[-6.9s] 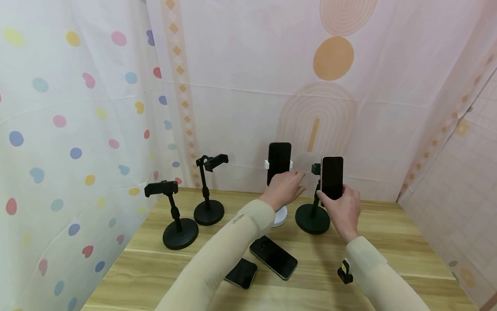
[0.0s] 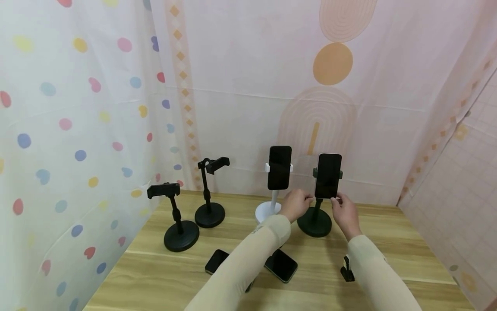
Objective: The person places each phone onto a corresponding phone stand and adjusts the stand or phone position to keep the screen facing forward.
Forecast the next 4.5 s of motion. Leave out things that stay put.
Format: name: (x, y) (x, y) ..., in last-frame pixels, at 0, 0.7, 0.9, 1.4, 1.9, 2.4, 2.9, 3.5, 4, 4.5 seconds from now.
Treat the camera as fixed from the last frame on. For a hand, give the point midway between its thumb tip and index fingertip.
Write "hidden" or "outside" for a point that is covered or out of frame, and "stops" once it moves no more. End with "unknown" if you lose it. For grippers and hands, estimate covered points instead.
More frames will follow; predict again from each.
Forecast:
left hand: (301, 200) (287, 220) (280, 223) (264, 230) (252, 237) (240, 240) (225, 237) (210, 225) (205, 214) (202, 201)
right hand: (322, 194) (316, 212) (312, 216) (305, 230) (301, 240) (300, 252) (299, 267) (301, 283) (302, 286) (299, 287)

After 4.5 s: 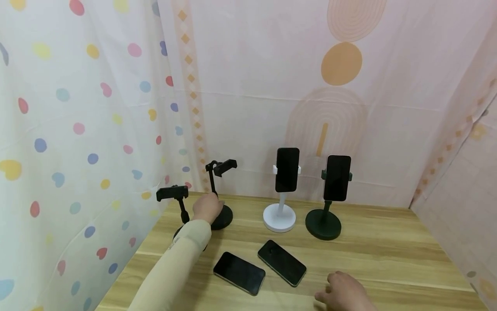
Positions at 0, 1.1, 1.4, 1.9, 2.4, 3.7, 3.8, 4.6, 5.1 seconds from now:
black phone stand: (214, 194) (217, 197) (227, 198) (242, 199) stops
left hand: (209, 203) (208, 190) (216, 190) (232, 192) (235, 190) (229, 182) (229, 178) (237, 178) (234, 177)

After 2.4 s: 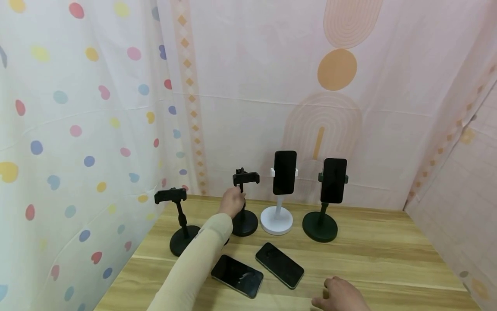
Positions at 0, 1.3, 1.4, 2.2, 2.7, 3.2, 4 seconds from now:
left hand: (233, 192) (227, 184) (227, 181) (235, 180) stops

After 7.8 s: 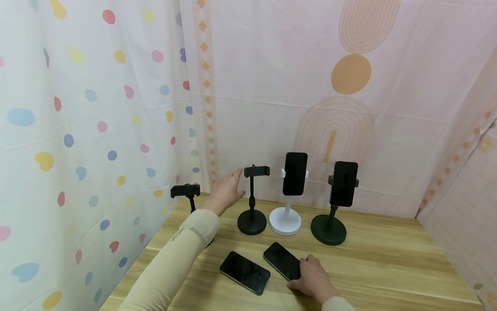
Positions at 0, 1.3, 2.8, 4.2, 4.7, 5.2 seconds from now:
black smartphone with green edge: (285, 263) (283, 261) (282, 229) (264, 181) (259, 172) (258, 171)
right hand: (282, 274) (279, 271) (275, 240) (252, 192) (246, 183) (245, 182)

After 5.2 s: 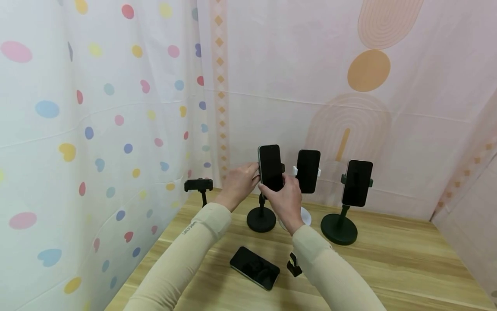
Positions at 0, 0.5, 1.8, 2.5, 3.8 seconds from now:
right hand: (257, 179) (258, 178) (259, 178) (260, 176) (264, 166)

